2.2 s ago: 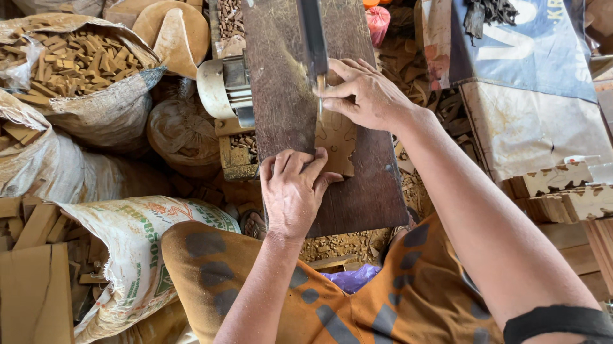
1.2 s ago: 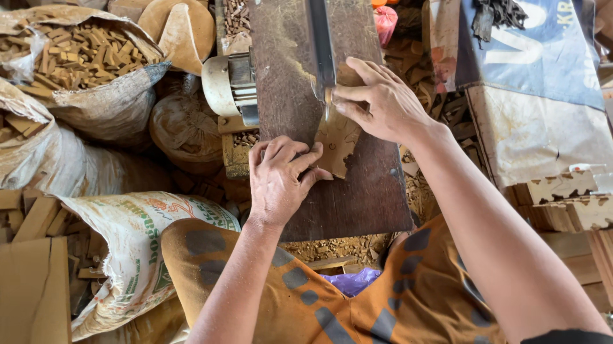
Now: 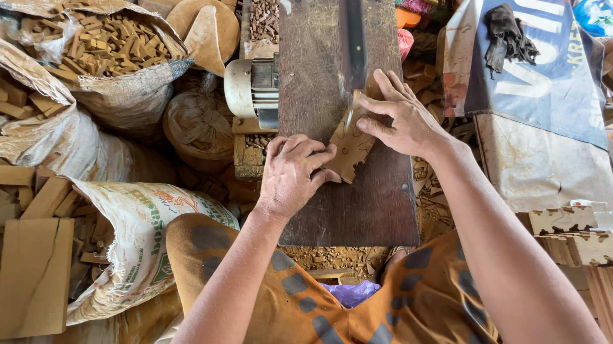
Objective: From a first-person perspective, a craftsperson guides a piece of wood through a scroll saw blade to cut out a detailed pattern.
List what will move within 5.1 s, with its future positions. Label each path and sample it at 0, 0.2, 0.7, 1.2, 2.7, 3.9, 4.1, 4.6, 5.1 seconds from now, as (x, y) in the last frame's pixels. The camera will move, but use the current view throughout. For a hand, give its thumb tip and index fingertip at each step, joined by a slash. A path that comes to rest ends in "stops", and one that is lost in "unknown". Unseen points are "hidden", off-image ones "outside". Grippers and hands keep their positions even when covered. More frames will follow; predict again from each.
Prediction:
wooden block with traced pattern: (352, 136) (353, 135) (351, 119) (346, 116) (326, 133) (332, 121) (332, 121) (331, 125) (324, 131)
left hand: (338, 175)/(335, 153) (344, 177)/(337, 153) (357, 177)/(343, 155) (356, 172)/(347, 161) (325, 157)/(307, 153) (313, 132)/(309, 124) (315, 135)/(310, 124) (315, 139)/(306, 135) (320, 154)/(306, 145)
right hand: (356, 126)/(355, 97) (353, 123)/(352, 97) (366, 135)/(366, 124) (351, 158)/(354, 152) (373, 141)/(348, 118) (356, 156)/(356, 132) (358, 154)/(358, 130) (362, 147)/(357, 126) (363, 136)/(352, 121)

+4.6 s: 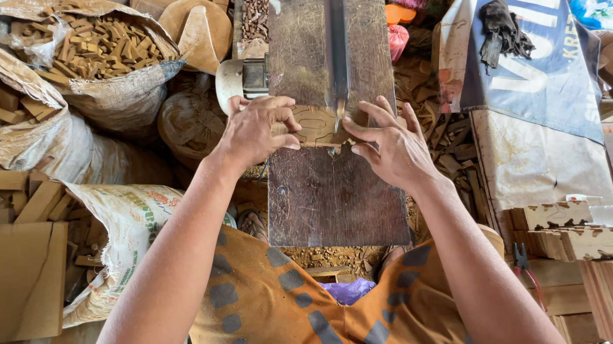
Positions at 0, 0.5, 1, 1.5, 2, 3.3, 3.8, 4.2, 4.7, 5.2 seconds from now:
wooden block with traced pattern: (320, 125) (314, 131) (315, 133) (313, 134) (317, 135) (327, 114) (324, 110) (342, 86) (405, 185) (361, 191)
small wood offcut: hidden hidden hidden hidden hidden hidden hidden (327, 127) (203, 208) hidden
left hand: (304, 140)/(295, 135) (308, 155)/(295, 146) (313, 162)/(297, 153) (314, 164)/(298, 157) (320, 166)/(307, 163) (321, 124)/(315, 123) (328, 122)/(317, 114) (326, 131)/(322, 124) (200, 219)/(200, 208) (170, 269)/(166, 246)
right hand: (351, 147)/(347, 126) (353, 136)/(341, 120) (350, 130)/(338, 120) (353, 127)/(336, 119) (354, 123)/(331, 114) (348, 154)/(353, 132) (351, 148)/(353, 124) (360, 136)/(375, 103) (438, 232)/(461, 202) (410, 192)/(393, 178)

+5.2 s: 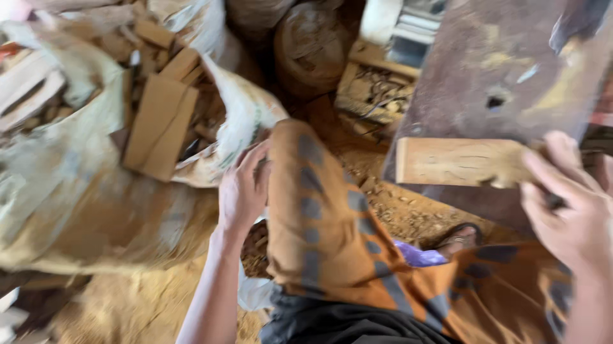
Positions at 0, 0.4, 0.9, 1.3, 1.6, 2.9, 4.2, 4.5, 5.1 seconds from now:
wooden block with traced pattern: (471, 162) (454, 143) (461, 126) (465, 123) (463, 122) (467, 114) (468, 78) (465, 84) (463, 97)
left hand: (267, 168)/(268, 147) (441, 203)/(422, 139) (438, 166)/(433, 122) (437, 162)/(434, 120) (436, 160)/(434, 119) (434, 149)/(428, 107) (464, 46)/(463, 30) (454, 57)/(450, 39) (429, 109)/(424, 79)
right hand: (533, 180)/(522, 159) (520, 138)/(501, 113) (526, 127)/(510, 100) (527, 122)/(510, 95) (528, 122)/(508, 93) (531, 120)/(515, 94) (458, 132)/(484, 106) (472, 137)/(492, 104) (505, 128)/(507, 89)

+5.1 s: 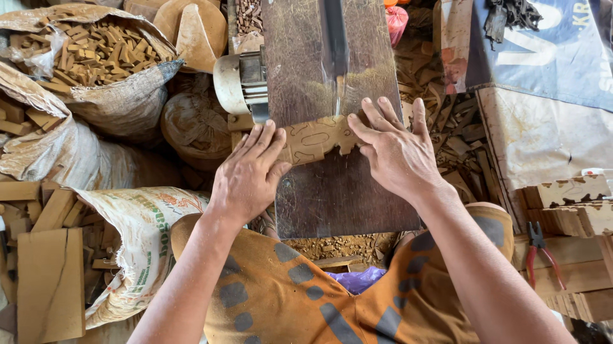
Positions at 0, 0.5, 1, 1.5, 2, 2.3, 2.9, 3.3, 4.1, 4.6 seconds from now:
wooden block with traced pattern: (319, 138) (324, 154) (343, 152) (354, 145) (358, 135) (359, 131) (358, 129) (359, 134) (355, 136) (355, 141)
left hand: (293, 161)/(284, 134) (299, 199)/(297, 185) (350, 206)/(343, 188) (386, 193)/(368, 173) (402, 177)/(383, 164) (405, 170)/(388, 158) (401, 167)/(385, 157) (390, 179)/(376, 163) (368, 190)/(360, 166) (320, 96)/(305, 75)
right hand: (364, 149)/(351, 118) (380, 128)/(344, 105) (371, 117)/(327, 98) (364, 110)/(316, 99) (369, 107)/(312, 101) (371, 104)/(309, 103) (369, 102)/(310, 101) (366, 100)/(317, 93) (346, 116)/(333, 93) (346, 116)/(335, 86)

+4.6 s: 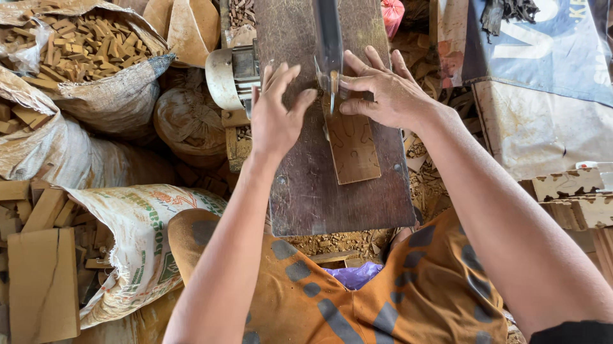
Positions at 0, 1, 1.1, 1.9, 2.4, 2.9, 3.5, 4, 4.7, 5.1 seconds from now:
wooden block with traced pattern: (351, 136) (350, 113) (346, 110) (339, 102) (347, 85) (442, 130) (406, 257) (372, 302) (371, 304) (369, 319)
small wood offcut: hidden hidden hidden hidden (300, 80) (231, 179) hidden hidden hidden hidden
left hand: (315, 90)/(299, 69) (329, 114)/(320, 70) (328, 119)/(317, 81) (318, 118)/(302, 91) (317, 109)/(293, 67) (230, 191)/(227, 182) (183, 311)/(180, 296) (286, 318)/(290, 305) (310, 318)/(296, 294) (317, 329)/(319, 280)
right hand: (341, 110)/(330, 80) (375, 151)/(363, 110) (380, 141)/(362, 104) (380, 120)/(348, 92) (375, 115)/(356, 74) (458, 180)/(470, 135) (462, 301)/(441, 247) (446, 337)/(416, 285) outside/(415, 303) outside

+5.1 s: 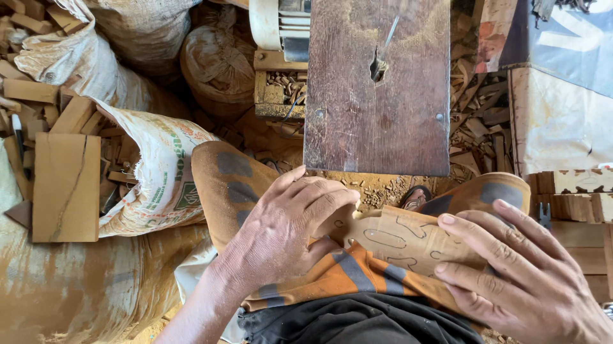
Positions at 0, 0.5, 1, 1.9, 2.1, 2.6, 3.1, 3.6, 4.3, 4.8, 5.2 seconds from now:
wooden block with traced pattern: (402, 237) (400, 225) (389, 216) (369, 115) (369, 110) (375, 94) (377, 87) (379, 86) (372, 84) (372, 80) (366, 78)
left hand: (346, 246)/(356, 197) (347, 224)/(344, 198) (334, 224)/(334, 190) (348, 171)/(339, 132) (344, 166)/(342, 139) (353, 147)/(354, 122) (355, 139)/(356, 116) (356, 138)/(354, 116) (343, 136)/(345, 113) (341, 133)/(344, 109) (321, 108)/(329, 90)
right hand: (449, 281)/(442, 265) (451, 265)/(439, 255) (424, 246)/(455, 222) (424, 119)/(404, 77) (419, 105)/(404, 67) (406, 75)/(409, 50) (407, 70)/(410, 45) (408, 69)/(408, 42) (397, 72)/(405, 43) (396, 72)/(403, 44) (400, 97)/(408, 67)

